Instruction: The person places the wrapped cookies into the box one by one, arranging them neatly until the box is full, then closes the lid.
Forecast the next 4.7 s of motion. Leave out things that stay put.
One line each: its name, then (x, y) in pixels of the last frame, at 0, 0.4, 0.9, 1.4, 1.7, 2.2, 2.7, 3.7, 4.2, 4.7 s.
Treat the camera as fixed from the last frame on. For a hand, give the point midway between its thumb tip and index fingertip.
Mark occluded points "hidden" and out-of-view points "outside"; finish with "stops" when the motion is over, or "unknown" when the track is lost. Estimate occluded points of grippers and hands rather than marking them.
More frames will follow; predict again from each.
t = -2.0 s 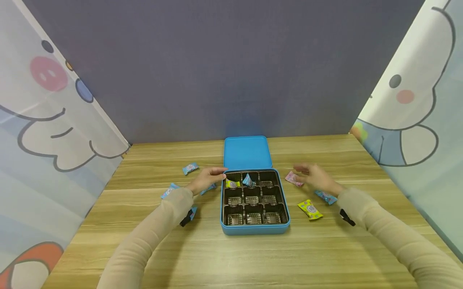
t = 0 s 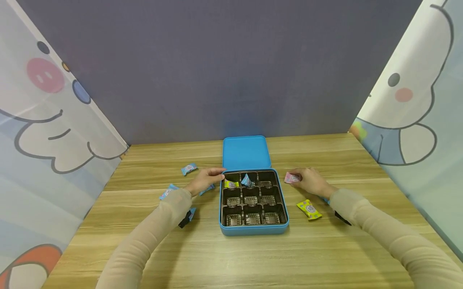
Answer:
pink wrapped cookie: (292, 177) (291, 176) (289, 174) (288, 169) (287, 167) (283, 165) (276, 164) (265, 167) stops
right hand: (292, 180) (292, 179) (290, 176) (289, 170) (287, 169) (284, 167) (275, 166) (265, 169) stops

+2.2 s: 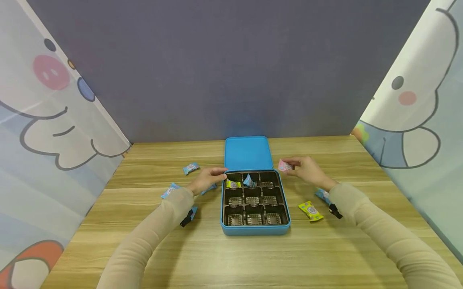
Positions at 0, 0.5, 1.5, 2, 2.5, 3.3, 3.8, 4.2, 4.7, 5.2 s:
pink wrapped cookie: (285, 166) (278, 165) (268, 168) (265, 169) (268, 171) (268, 176) (267, 178) (267, 178) (265, 184) (265, 184)
right hand: (286, 168) (277, 167) (267, 169) (264, 171) (267, 172) (266, 179) (266, 181) (265, 182) (265, 182) (269, 180)

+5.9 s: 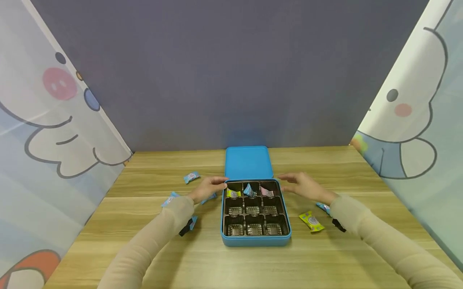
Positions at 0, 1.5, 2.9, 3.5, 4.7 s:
blue wrapped cookie: (324, 208) (324, 208) (323, 203) (322, 201) (304, 185)
right hand: (281, 185) (325, 197) (326, 208) (324, 206) (307, 188)

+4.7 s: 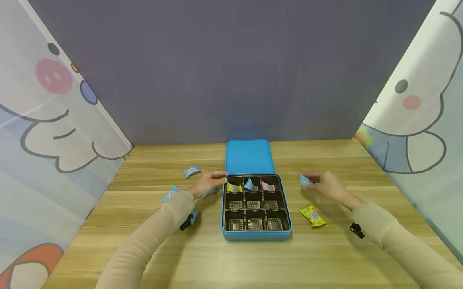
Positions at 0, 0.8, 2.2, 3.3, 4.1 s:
blue wrapped cookie: (306, 181) (302, 169) (279, 171) (265, 177) (250, 185)
right hand: (308, 184) (302, 171) (278, 173) (262, 181) (246, 189)

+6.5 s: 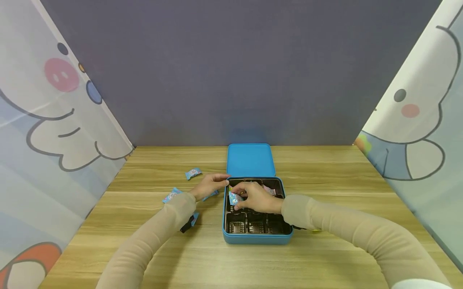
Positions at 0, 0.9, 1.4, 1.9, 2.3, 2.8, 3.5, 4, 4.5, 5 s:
right hand: (231, 204) (230, 207) (230, 207) (231, 206) (234, 203) (242, 198) (260, 191) (273, 190) (292, 190) (309, 199)

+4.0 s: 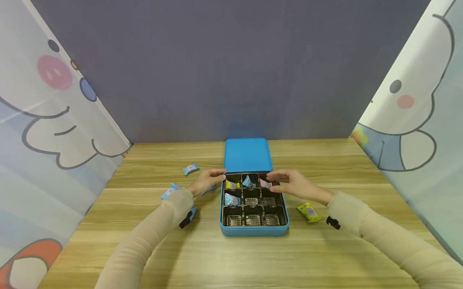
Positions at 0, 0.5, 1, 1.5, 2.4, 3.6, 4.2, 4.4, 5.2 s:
right hand: (269, 185) (287, 184) (303, 192) (309, 198) (308, 211) stops

